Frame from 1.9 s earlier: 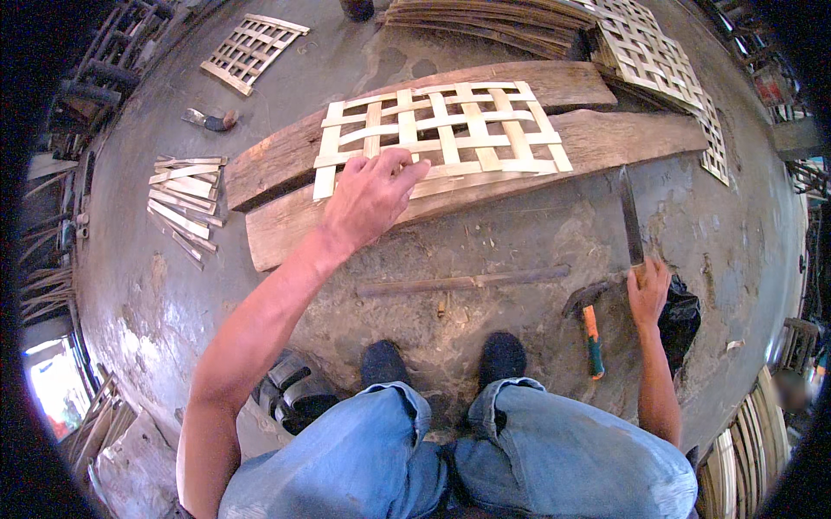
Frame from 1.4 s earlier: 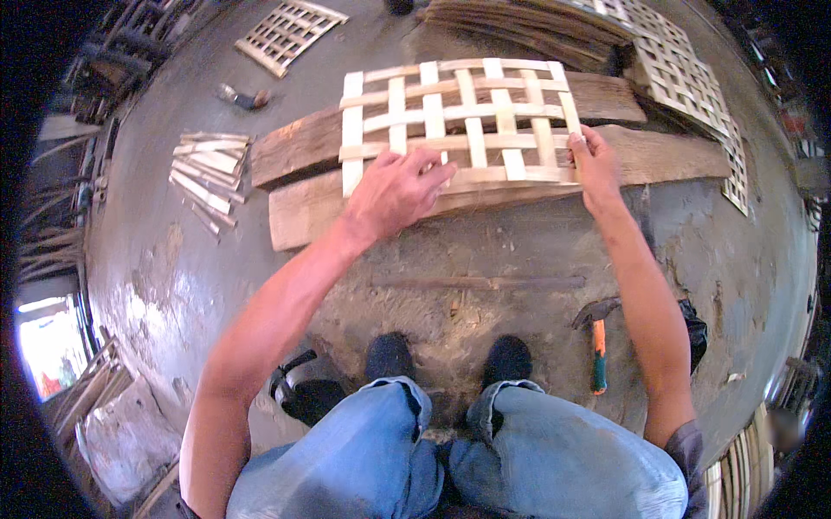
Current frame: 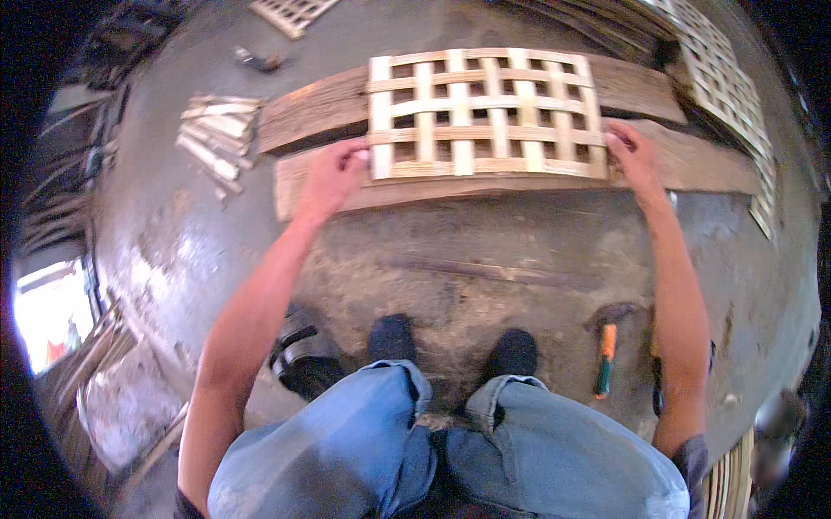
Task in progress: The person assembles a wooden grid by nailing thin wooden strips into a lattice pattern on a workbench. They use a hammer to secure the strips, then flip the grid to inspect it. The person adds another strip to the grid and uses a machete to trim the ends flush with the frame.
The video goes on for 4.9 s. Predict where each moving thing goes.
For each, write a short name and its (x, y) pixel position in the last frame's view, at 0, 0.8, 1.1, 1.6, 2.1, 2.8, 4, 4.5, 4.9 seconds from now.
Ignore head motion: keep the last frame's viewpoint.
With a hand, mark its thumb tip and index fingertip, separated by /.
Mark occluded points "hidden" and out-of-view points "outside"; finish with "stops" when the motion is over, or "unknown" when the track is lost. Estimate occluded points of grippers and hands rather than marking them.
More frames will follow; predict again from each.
left hand: (361, 159)/(360, 148) (373, 157)/(364, 137) (373, 157)/(366, 137) (372, 159)/(365, 139) (347, 171)/(344, 152) (368, 152)/(360, 135) (362, 160)/(356, 139) (376, 272)/(378, 249) (379, 269)/(381, 250)
right hand: (606, 139)/(607, 128) (613, 187)/(613, 167) (612, 183)/(614, 164) (609, 182)/(613, 165) (612, 173)/(616, 154) (614, 154)/(614, 156) (617, 163)/(617, 161) (599, 290)/(601, 272) (597, 293)/(599, 276)

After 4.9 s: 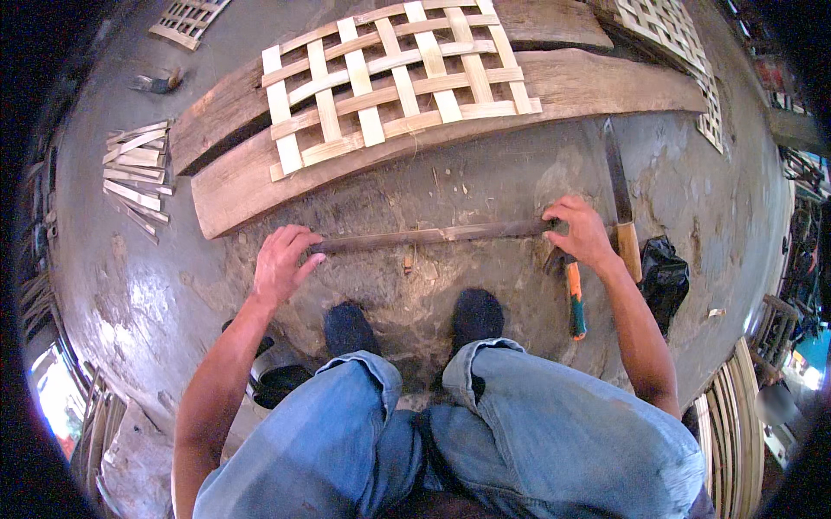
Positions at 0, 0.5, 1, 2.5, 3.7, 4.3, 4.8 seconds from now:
long dark wooden stick: (432, 236) (416, 122) (410, 121) (399, 130) (396, 132) (407, 125) (408, 124)
left hand: (318, 260)/(315, 239) (277, 184)/(271, 165) (277, 171)/(271, 152) (274, 182)/(270, 165) (275, 185)/(268, 171) stops
right hand: (553, 234)/(551, 216) (560, 114)/(557, 93) (547, 116)/(546, 95) (555, 116)/(551, 99) stops

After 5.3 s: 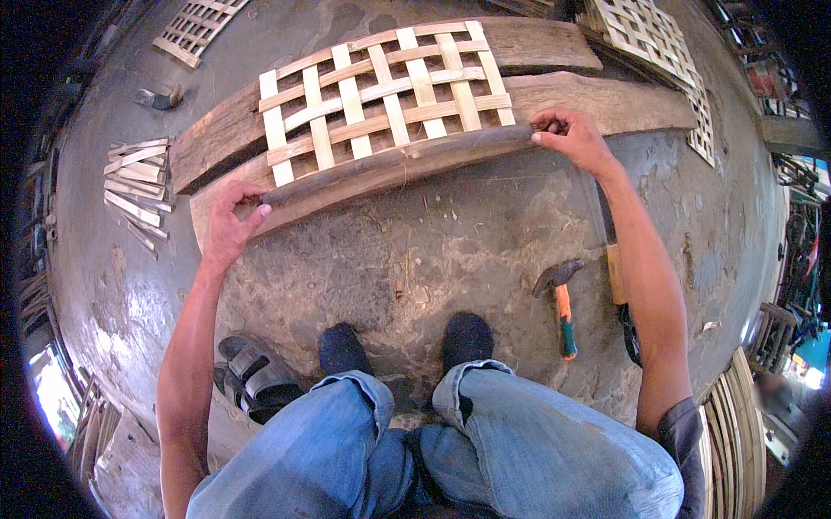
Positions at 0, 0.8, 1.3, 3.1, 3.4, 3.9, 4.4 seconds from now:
woven wooden lattice grid: (384, 96) (384, 96) (384, 96) (390, 93) (355, 29) (348, 23) (338, 29)
machete with wooden handle: (609, 227) (609, 227) (609, 227) (607, 241) (632, 173) (312, 2) (266, 19)
long dark wooden stick: (396, 154) (392, 155) (376, 158) (413, 283) stops
left hand: (266, 210)/(261, 195) (269, 208)/(263, 193) (276, 209)/(268, 194) (298, 180)/(293, 164) (236, 52)/(232, 52) (227, 48)/(222, 38) (224, 59)/(210, 47)
right hand: (537, 140)/(536, 127) (537, 142)/(537, 126) (545, 142)/(544, 127) (603, 280)/(614, 265) (609, 249)/(624, 226) (431, 137)/(427, 31) (390, 125)/(360, 24)

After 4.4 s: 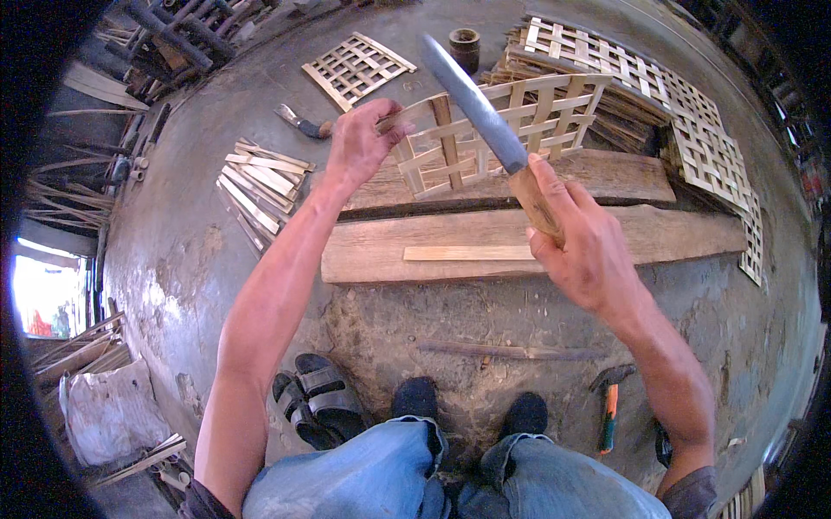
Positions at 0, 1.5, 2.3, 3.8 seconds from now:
machete with wooden handle: (500, 140) (525, 144) (560, 132) (594, 113)
right hand: (542, 235)/(540, 160) (563, 218)/(564, 151) (587, 204)/(591, 140) (611, 182)/(617, 137)

